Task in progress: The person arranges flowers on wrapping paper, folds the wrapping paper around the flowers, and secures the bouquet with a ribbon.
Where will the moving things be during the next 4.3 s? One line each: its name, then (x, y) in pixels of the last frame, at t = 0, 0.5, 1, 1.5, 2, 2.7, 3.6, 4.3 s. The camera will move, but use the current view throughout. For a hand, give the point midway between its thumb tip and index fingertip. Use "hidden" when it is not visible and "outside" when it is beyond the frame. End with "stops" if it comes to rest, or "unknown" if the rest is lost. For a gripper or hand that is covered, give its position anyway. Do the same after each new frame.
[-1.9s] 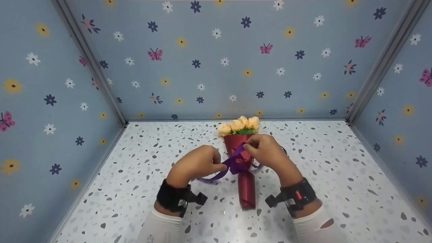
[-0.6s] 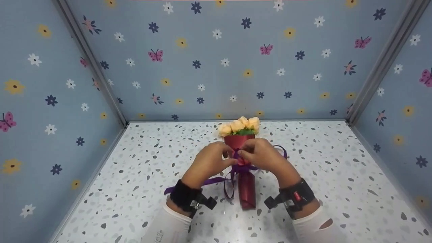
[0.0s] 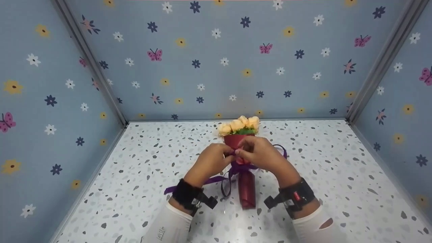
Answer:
right hand: (233, 150) (227, 185) (225, 195) (230, 194) (240, 178) (240, 169) (237, 167) (238, 162)

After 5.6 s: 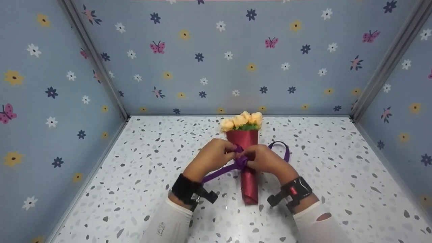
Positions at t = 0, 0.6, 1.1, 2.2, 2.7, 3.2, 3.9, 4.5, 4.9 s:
purple ribbon: (241, 161) (245, 161) (249, 163) (247, 167) (247, 166) (247, 167) (246, 166) stops
left hand: (233, 153) (235, 162) (241, 171) (240, 150) (241, 151) (240, 152) (238, 151) (228, 141) (212, 140)
right hand: (239, 157) (240, 148) (244, 147) (243, 145) (242, 146) (247, 155) (256, 179) (265, 178) (270, 179)

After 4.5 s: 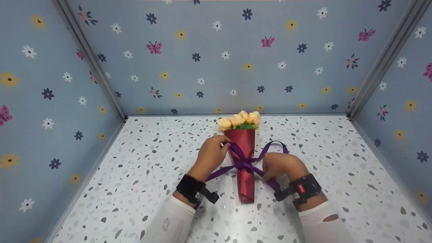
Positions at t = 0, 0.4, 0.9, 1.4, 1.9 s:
left hand: (225, 140) (210, 139) (201, 145) (200, 146) unknown
right hand: (262, 177) (268, 178) (272, 179) (274, 178) unknown

